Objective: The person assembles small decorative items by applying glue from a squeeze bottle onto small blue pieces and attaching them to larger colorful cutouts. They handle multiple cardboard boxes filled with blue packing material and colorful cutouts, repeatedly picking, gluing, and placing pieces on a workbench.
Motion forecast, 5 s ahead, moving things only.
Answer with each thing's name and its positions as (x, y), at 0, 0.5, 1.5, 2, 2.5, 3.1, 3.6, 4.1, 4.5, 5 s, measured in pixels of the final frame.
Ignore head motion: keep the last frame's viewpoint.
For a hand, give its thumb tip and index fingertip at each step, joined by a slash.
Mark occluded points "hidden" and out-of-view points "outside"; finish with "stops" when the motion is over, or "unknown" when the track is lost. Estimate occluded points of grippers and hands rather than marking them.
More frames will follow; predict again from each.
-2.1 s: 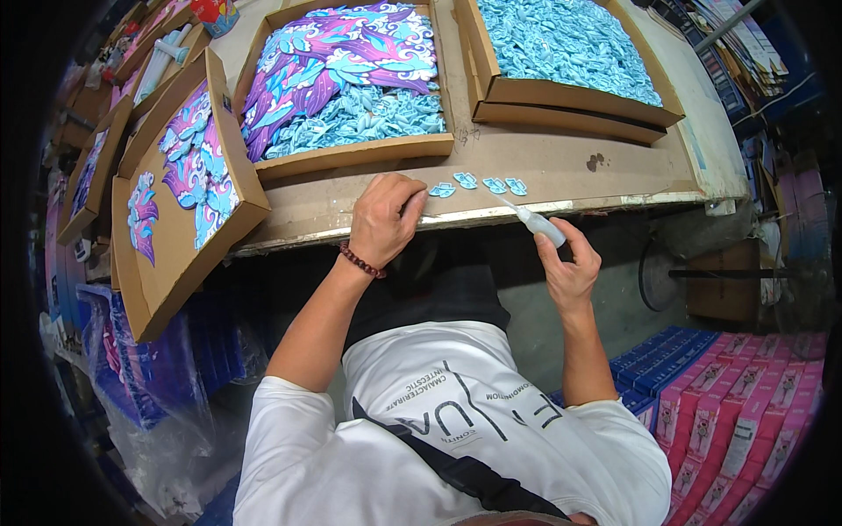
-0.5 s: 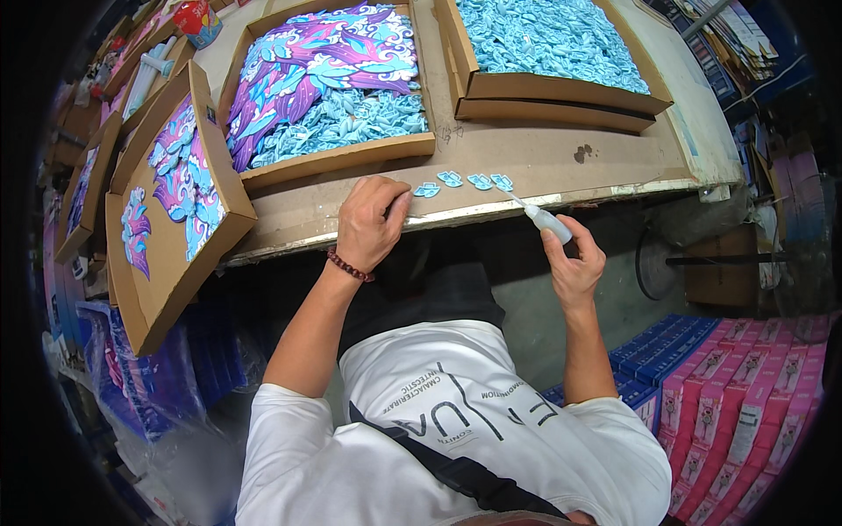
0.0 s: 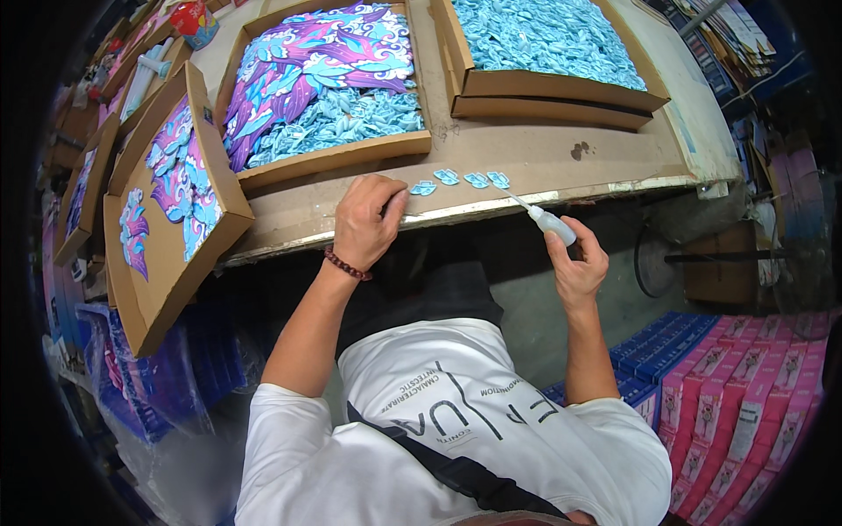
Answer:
white glue squeeze bottle: (553, 225) (553, 227) (555, 227) (564, 225) (565, 224) (569, 227) (572, 232) (570, 232) (578, 228) (585, 165)
right hand: (549, 233)/(564, 218) (549, 236)/(563, 221) (550, 235)/(565, 221) (558, 233)/(573, 220) (559, 232)/(573, 221) (563, 235)/(579, 222) (566, 241)/(580, 227) (566, 239)/(580, 224) (572, 236)/(589, 219) (576, 171)/(588, 156)

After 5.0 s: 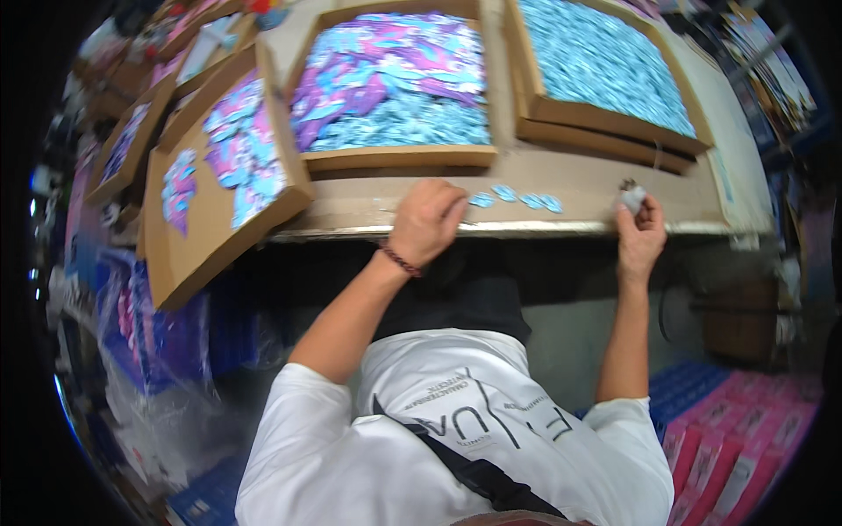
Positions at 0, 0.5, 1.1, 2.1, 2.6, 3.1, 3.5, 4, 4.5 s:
white glue squeeze bottle: (633, 200) (622, 185) stops
small blue leaf-shaped piece: (482, 200) (482, 200) (482, 200) (482, 200) (483, 201) (507, 228) (505, 233) (510, 232) (509, 248)
purple and blue wing cutout: (226, 160) (226, 160) (235, 153) (516, 298) (501, 282) (488, 266) (494, 277) stops
left hand: (463, 203)/(462, 200) (457, 213)/(454, 205) (240, 185)/(247, 154) (489, 184)/(498, 177) (479, 194)/(475, 193) (496, 224)/(495, 229) (499, 222)/(499, 230) (509, 245)/(509, 233) (505, 259)/(498, 238)
right hand: (621, 205)/(633, 193) (614, 185)/(631, 173) (639, 189)/(652, 176) (541, 270)/(544, 255) (521, 254)/(522, 242) (507, 236)/(511, 225) (509, 239)/(509, 226) (514, 240)/(511, 231) (510, 246)/(509, 244)

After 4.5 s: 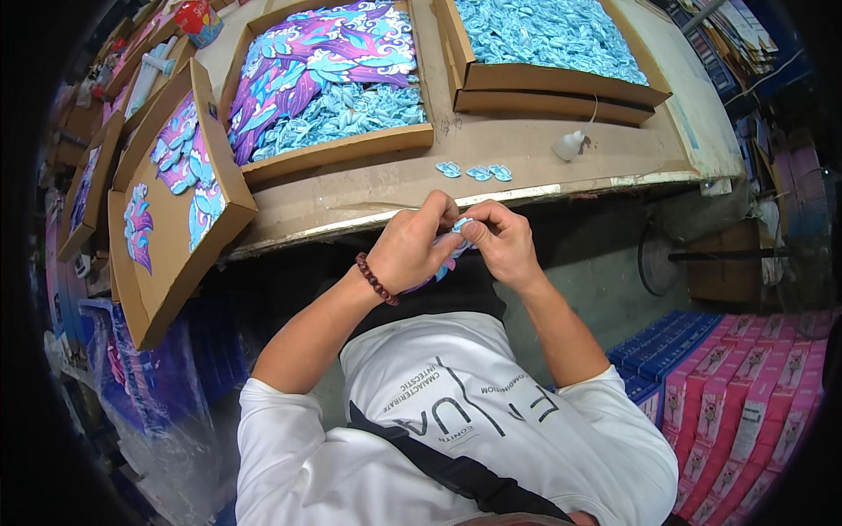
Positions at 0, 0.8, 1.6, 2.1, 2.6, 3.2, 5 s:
small blue leaf-shaped piece: (462, 226) (378, 223) hidden hidden hidden hidden hidden
small blue leaf-shaped piece: (449, 170) (449, 170) (449, 170) (449, 170) (449, 170) (449, 170) (465, 205)
purple and blue wing cutout: (447, 258) (388, 256) (136, 225) stops
purple and blue wing cutout: hidden hidden (198, 158) (154, 146) (435, 337) (470, 254) (474, 245)
left hand: (460, 238)/(448, 218) (369, 239)/(359, 206) (196, 185)/(193, 176) (134, 166)/(138, 148) (433, 229)/(443, 217) (456, 244)/(453, 243) (457, 200)/(459, 203)
right hand: (462, 224)/(462, 222) (500, 218)/(492, 192) (524, 180)/(514, 176) (508, 187)/(500, 182) (462, 282)/(450, 279) (483, 239)/(475, 219) (471, 207)/(472, 202)

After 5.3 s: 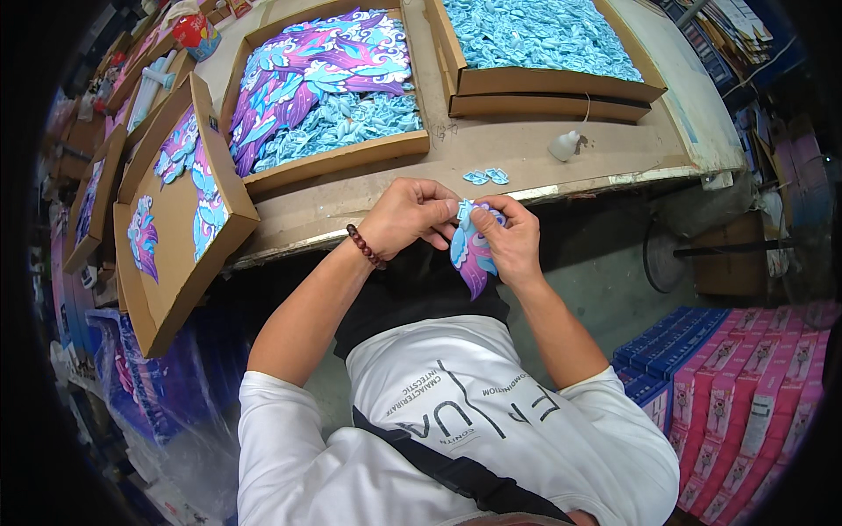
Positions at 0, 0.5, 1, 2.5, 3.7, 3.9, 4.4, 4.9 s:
purple and blue wing cutout: (474, 249) (473, 256) (458, 243) (148, 238) stops
purple and blue wing cutout: (175, 149) (175, 149) (175, 149) (175, 149) (166, 142) (136, 148) (483, 255) (498, 269)
left hand: (455, 203)/(458, 210) (464, 221)/(462, 214) (464, 231)/(459, 220) (123, 176)/(118, 169) (145, 163)/(146, 155) (131, 137)/(133, 139) (492, 237)/(487, 222) (471, 167)/(467, 166)
right hand: (472, 210)/(472, 206) (474, 210)/(473, 205) (471, 216)/(468, 212) (532, 180)/(519, 175) (516, 169)/(511, 171) (517, 168)/(510, 170) (483, 250)/(489, 215) (525, 229)/(518, 214)

